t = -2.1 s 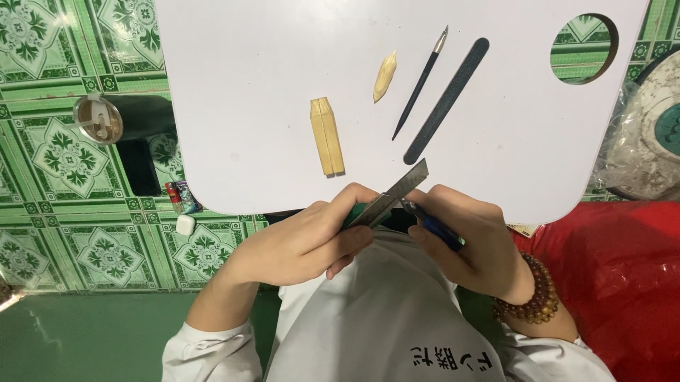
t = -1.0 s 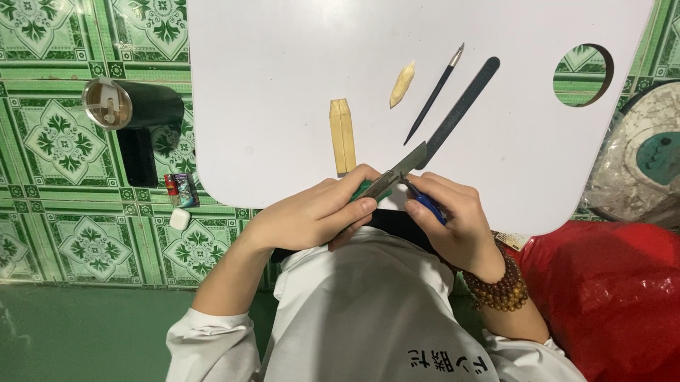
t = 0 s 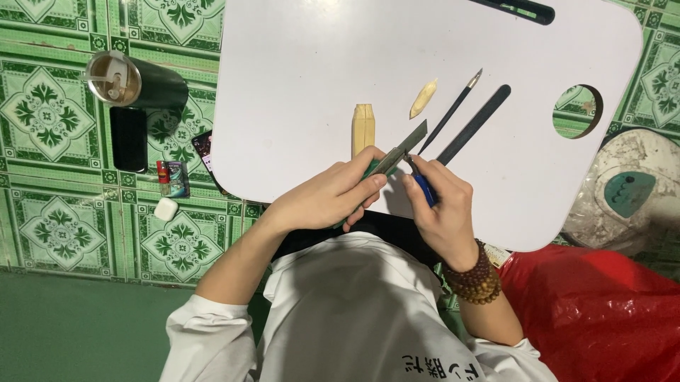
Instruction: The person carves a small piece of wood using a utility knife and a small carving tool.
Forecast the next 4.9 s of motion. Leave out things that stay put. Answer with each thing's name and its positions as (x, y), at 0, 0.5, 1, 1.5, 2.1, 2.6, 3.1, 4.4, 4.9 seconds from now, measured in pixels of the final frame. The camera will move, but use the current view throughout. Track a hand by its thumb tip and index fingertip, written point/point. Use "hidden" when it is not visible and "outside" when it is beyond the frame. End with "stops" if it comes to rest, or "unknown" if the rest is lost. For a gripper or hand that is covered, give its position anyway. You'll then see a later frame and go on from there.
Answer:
green utility knife: (377, 172) (373, 174) (389, 155) (411, 151) (406, 197) (423, 207) (416, 211) (415, 204) (406, 193)
blue-handled flush cutters: (423, 184) (415, 178) (423, 162) (452, 172) (523, 214) (563, 222) (614, 267) (511, 314) (470, 300)
small metal blade segment: (416, 135) (418, 138) hidden hidden (537, 174) (574, 179) (627, 227) (498, 297) (460, 284)
left hand: (377, 177)/(390, 179) (374, 179)/(393, 180) (407, 145)/(408, 160) (431, 146)/(418, 157) (428, 198)/(445, 198) (466, 215)/(474, 213) (450, 233)/(471, 189) (432, 220)/(457, 179) (422, 212)/(442, 167)
right hand: (407, 173)/(402, 159) (412, 178)/(402, 201) (433, 146)/(413, 173) (465, 151)/(449, 178) (513, 205)/(500, 201) (550, 210)/(551, 193) (606, 253)/(585, 242) (501, 313)/(521, 333) (462, 300)/(465, 300)

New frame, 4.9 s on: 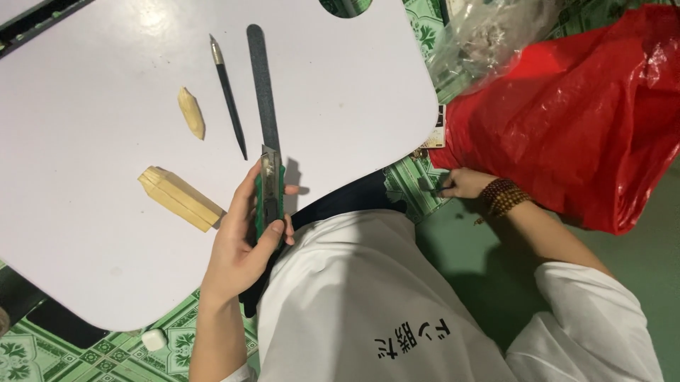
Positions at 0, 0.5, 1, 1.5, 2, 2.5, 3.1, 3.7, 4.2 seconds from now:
green utility knife: (270, 199) (274, 204) (256, 189) (256, 145) (218, 165) stops
blue-handled flush cutters: (446, 188) (450, 188) (455, 189) (416, 150) (230, 185) (184, 238) (228, 162) (285, 61) (299, 51)
long tapered wood block: (180, 198) (180, 198) (180, 198) (180, 198) (180, 198) (180, 198) (180, 198) (180, 198) (164, 183)
small pointed carved wood piece: (191, 112) (191, 112) (191, 112) (191, 112) (180, 111) (203, 95) stops
small metal blade segment: (429, 183) (433, 183) (438, 184) (367, 168) (160, 211) (72, 322) (124, 311) hidden hidden
left hand: (280, 219)/(261, 164) (283, 220)/(269, 166) (262, 206)/(228, 153) (250, 188)/(205, 164) (155, 237)/(124, 218) (61, 326)/(55, 311) (126, 313)/(124, 314) (44, 334)/(42, 323) (196, 179)/(143, 164)
right hand: (438, 196)/(444, 190) (445, 201)/(452, 189) (456, 192)/(455, 184) (402, 196)/(380, 193) (210, 239)/(207, 229) (168, 286)/(155, 262) (213, 203)/(188, 188) (264, 82)/(245, 35) (291, 63)/(284, 28)

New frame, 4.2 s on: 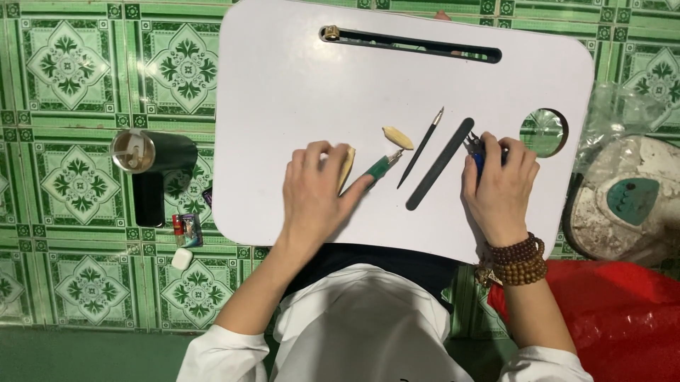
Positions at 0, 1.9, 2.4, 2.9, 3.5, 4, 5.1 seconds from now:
green utility knife: (370, 177) (423, 180) (428, 180) (443, 185) (437, 197) (398, 181) (400, 181)
blue-handled flush cutters: (478, 155) (493, 166) stops
long tapered wood block: (344, 170) (339, 172) (339, 172) (339, 172) (340, 169) (329, 150) (334, 154)
right hand: (471, 159)/(486, 137) (432, 192)/(420, 184) (431, 195)/(424, 179) (446, 197)/(435, 177) (423, 209)/(413, 175) (386, 188)/(359, 156) (397, 186)/(356, 156)

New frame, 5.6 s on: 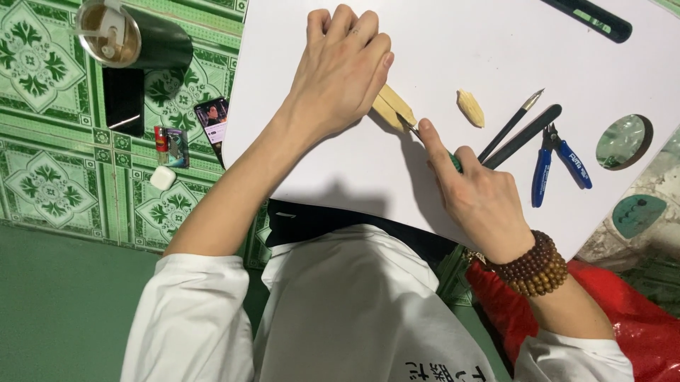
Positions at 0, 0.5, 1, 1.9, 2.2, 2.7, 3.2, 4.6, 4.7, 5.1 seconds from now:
green utility knife: (455, 162) (452, 162) (454, 168) (456, 175) (465, 180) (459, 161) (451, 152) (442, 164) stops
right hand: (460, 163)/(427, 125) (446, 161)/(427, 130) (469, 171)/(427, 134) (465, 178)/(432, 145) (469, 182)/(440, 149) (448, 162)/(423, 125) (447, 158)/(417, 115) (425, 160)/(449, 151) stops

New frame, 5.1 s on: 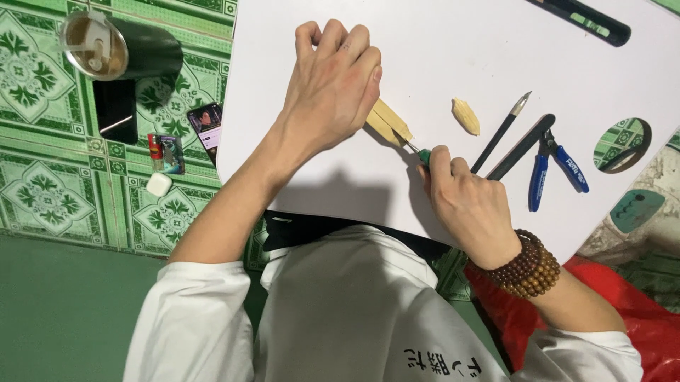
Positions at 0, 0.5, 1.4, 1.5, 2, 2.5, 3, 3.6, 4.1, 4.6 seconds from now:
green utility knife: (439, 170) (442, 169) (428, 174) (429, 176) (422, 183) (424, 186) (424, 186) (453, 187) (442, 199) (426, 190)
long tapered wood block: (380, 117) (381, 116) (398, 107) (400, 109) (404, 127) (408, 127) (407, 127) (397, 136) (383, 149) (379, 142)
left hand: (379, 71)/(366, 70) (380, 71)/(366, 73) (433, 35)/(403, 38) (445, 37)/(408, 43) (453, 69)/(412, 86) (444, 67)/(408, 95) (436, 72)/(404, 97) (433, 154)/(392, 123) (404, 188)/(373, 145) (396, 173)/(374, 125)
right hand: (421, 168)/(445, 160) (422, 169)/(446, 163) (426, 177)/(429, 119) (428, 181)/(431, 125) (411, 176)/(424, 165) (414, 180)/(426, 170) (414, 181)/(426, 173) (423, 185)/(452, 174) (412, 200)/(447, 190) (401, 186)/(427, 185)

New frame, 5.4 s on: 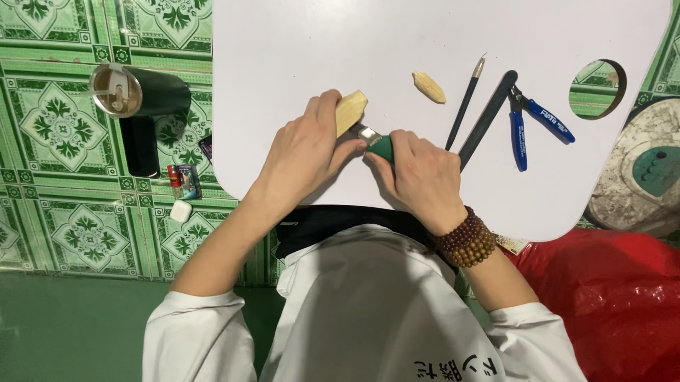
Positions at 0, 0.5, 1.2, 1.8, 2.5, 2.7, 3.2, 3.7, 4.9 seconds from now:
green utility knife: (395, 154) (394, 120) (397, 125) (444, 148) (400, 103) (393, 101) (393, 96) (395, 95) (429, 131)
long tapered wood block: (342, 117) (339, 87) (340, 87) (349, 113) (332, 80) (329, 78) (329, 71) (330, 69) (349, 107)
left hand: (364, 146)/(336, 100) (362, 107)/(332, 72) (367, 108)/(334, 79) (380, 133)/(351, 90) (360, 97)/(326, 57) (358, 95)/(323, 60) (360, 91)/(313, 79) (362, 91)/(311, 81) (343, 87)/(358, 89)
right hand: (371, 154)/(396, 148) (370, 122)/(399, 118) (373, 124)/(404, 123) (426, 111)/(438, 117) (366, 107)/(403, 93) (360, 104)/(396, 91) (361, 97)/(398, 93) (363, 97)/(399, 91) (396, 141)/(440, 135)

